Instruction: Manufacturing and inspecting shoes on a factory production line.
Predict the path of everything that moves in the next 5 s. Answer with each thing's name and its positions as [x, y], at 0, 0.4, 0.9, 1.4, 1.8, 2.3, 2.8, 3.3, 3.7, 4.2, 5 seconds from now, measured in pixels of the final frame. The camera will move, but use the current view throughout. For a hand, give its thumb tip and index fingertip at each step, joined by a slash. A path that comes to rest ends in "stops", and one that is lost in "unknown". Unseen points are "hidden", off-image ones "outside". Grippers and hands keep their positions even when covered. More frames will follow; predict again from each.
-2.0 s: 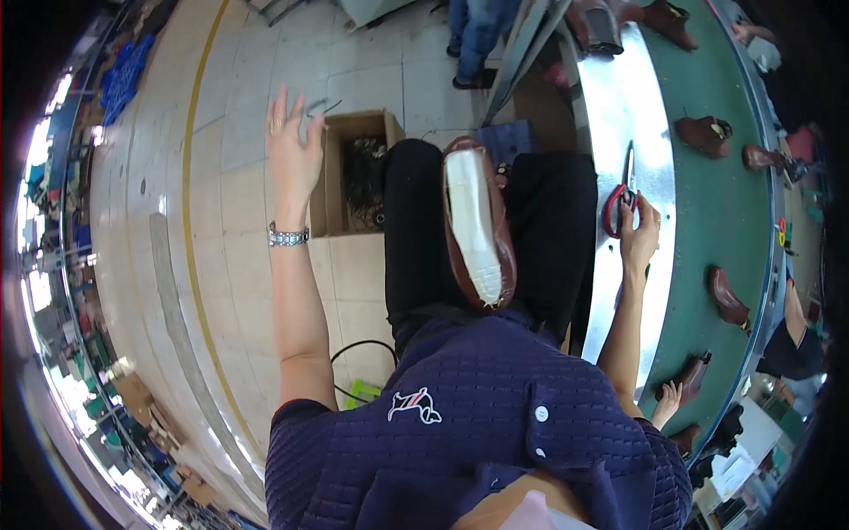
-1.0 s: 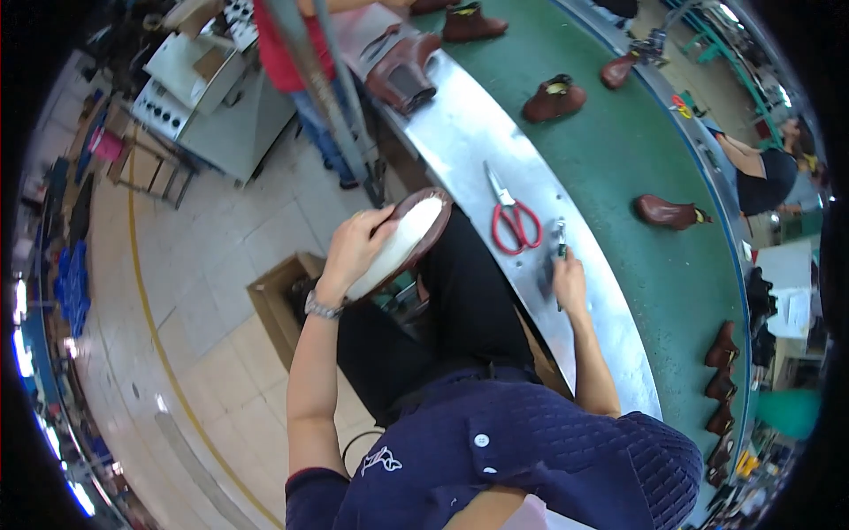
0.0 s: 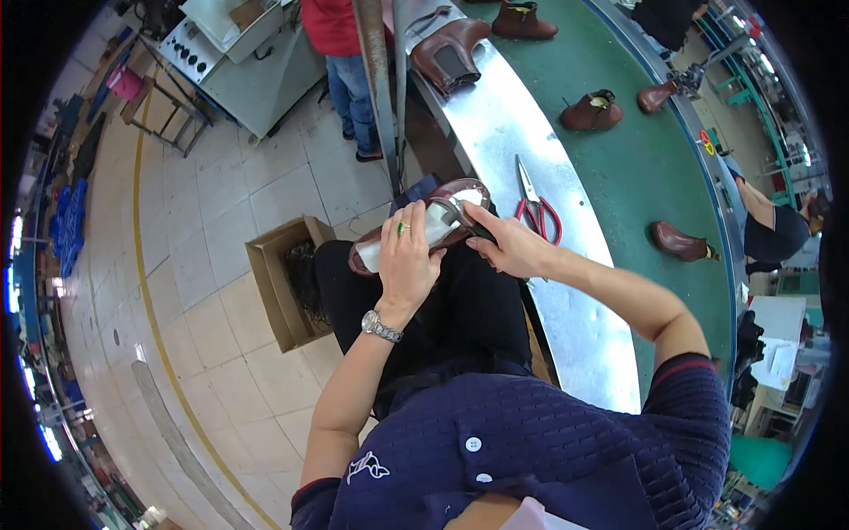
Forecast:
brown leather ankle boot: [427, 228] [424, 223] [422, 221] [421, 221] [418, 218] [418, 215] [413, 212] [408, 213] [407, 212] [412, 226] [391, 282]
green-handled lasting pliers: [474, 227] [484, 210] [466, 196] [464, 176] [454, 195] [449, 199] [422, 210] [403, 218] [392, 212] [439, 164] [387, 304]
left hand: [435, 250]/[417, 199] [437, 248]/[424, 209] [443, 241]/[426, 203] [439, 239]/[423, 203] [436, 233]/[424, 207] [411, 242]/[395, 201] [408, 237]/[394, 210] [388, 258]/[371, 218] [386, 258]/[360, 217] [385, 267]/[348, 205] [368, 315]/[363, 311]
right hand: [472, 246]/[462, 206] [490, 226]/[467, 182] [466, 208]/[458, 167] [462, 199]/[448, 149] [456, 205]/[445, 156] [457, 217]/[435, 170] [442, 220]/[401, 171] [421, 230]/[383, 184] [410, 231]/[371, 178] [448, 186]/[441, 149] [420, 315]/[374, 290]

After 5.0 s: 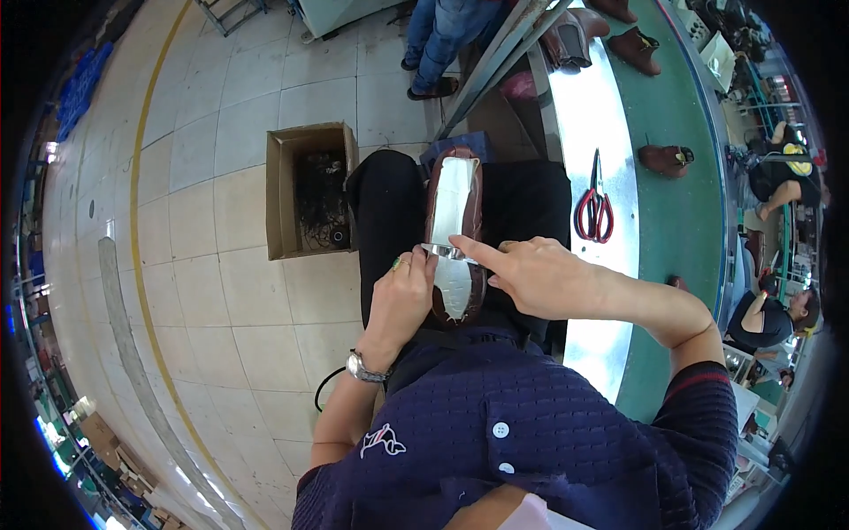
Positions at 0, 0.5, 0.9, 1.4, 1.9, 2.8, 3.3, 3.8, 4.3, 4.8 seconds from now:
green-handled lasting pliers: [467, 257] [481, 265] [464, 191] [459, 194] [461, 215] [456, 249] [458, 231] [443, 309] [455, 285] [529, 237]
left hand: [432, 260]/[423, 254] [440, 210]/[444, 189] [453, 213]/[440, 184] [451, 215]/[436, 188] [458, 239]/[432, 189] [452, 265]/[446, 236] [425, 253]/[437, 230] [462, 300]/[456, 260] [459, 309]/[462, 287] [449, 211]/[441, 195]
right hand: [497, 280]/[460, 238] [498, 285]/[465, 240] [480, 208]/[441, 156] [485, 212]/[441, 169] [480, 229]/[441, 187] [486, 260]/[435, 228] [483, 254]/[441, 203] [485, 303]/[428, 285] [493, 283]/[444, 254] [533, 262]/[528, 227]

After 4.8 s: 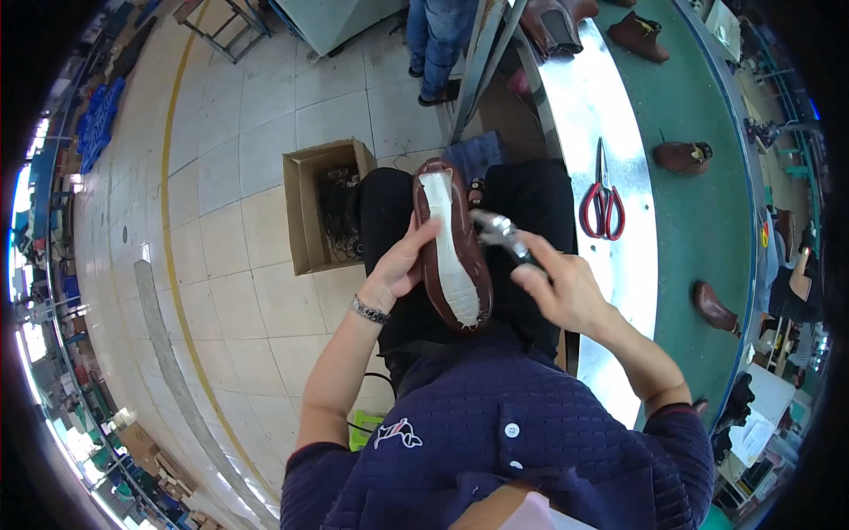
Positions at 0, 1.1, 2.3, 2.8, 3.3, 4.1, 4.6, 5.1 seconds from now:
brown leather ankle boot: [451, 245] [484, 295] [482, 295] [484, 287] [475, 310] [513, 314] [670, 244] [702, 272]
green-handled lasting pliers: [515, 244] [530, 331] [526, 332] [525, 330] [511, 354] [606, 299] stops
left hand: [439, 223]/[439, 206] [486, 264]/[482, 253] [480, 264]/[486, 261] [483, 248]/[485, 256] [446, 233]/[499, 272] [483, 186]/[558, 239] [453, 184]/[483, 192] [453, 383]/[496, 365]
right hand: [520, 269]/[515, 234] [512, 318]/[525, 346] [505, 318]/[531, 351] [502, 316]/[528, 351] [498, 362]/[509, 369] [540, 326]/[554, 278] [662, 275]/[653, 271] [676, 223]/[697, 224]

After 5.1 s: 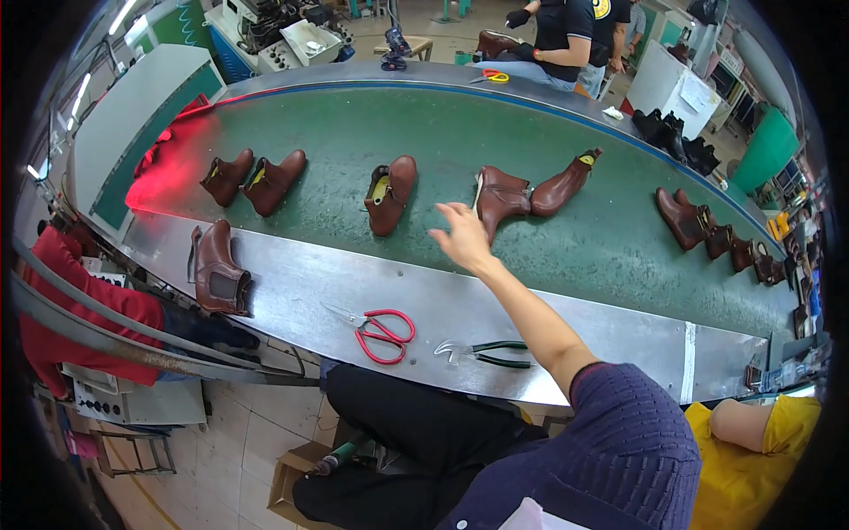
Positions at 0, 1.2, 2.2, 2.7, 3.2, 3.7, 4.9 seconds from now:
green-handled lasting pliers: [480, 352] [480, 352] [480, 352] [480, 352] [480, 352] [469, 352] [306, 477]
brown leather ankle boot: [390, 195] [405, 346] [384, 338] [378, 346] [327, 489] [335, 498] [339, 483]
left hand: outside [426, 419]/[366, 375] [414, 387]/[360, 340] [420, 392]/[354, 330] [298, 516]/[299, 495] [304, 514]/[323, 504] [285, 470]/[278, 449]
right hand: [434, 233]/[442, 204] [380, 289]/[404, 298] [411, 396]/[390, 323] [418, 390]/[389, 340] [430, 373]/[417, 341] [485, 371]/[471, 337] [322, 487]/[311, 459]

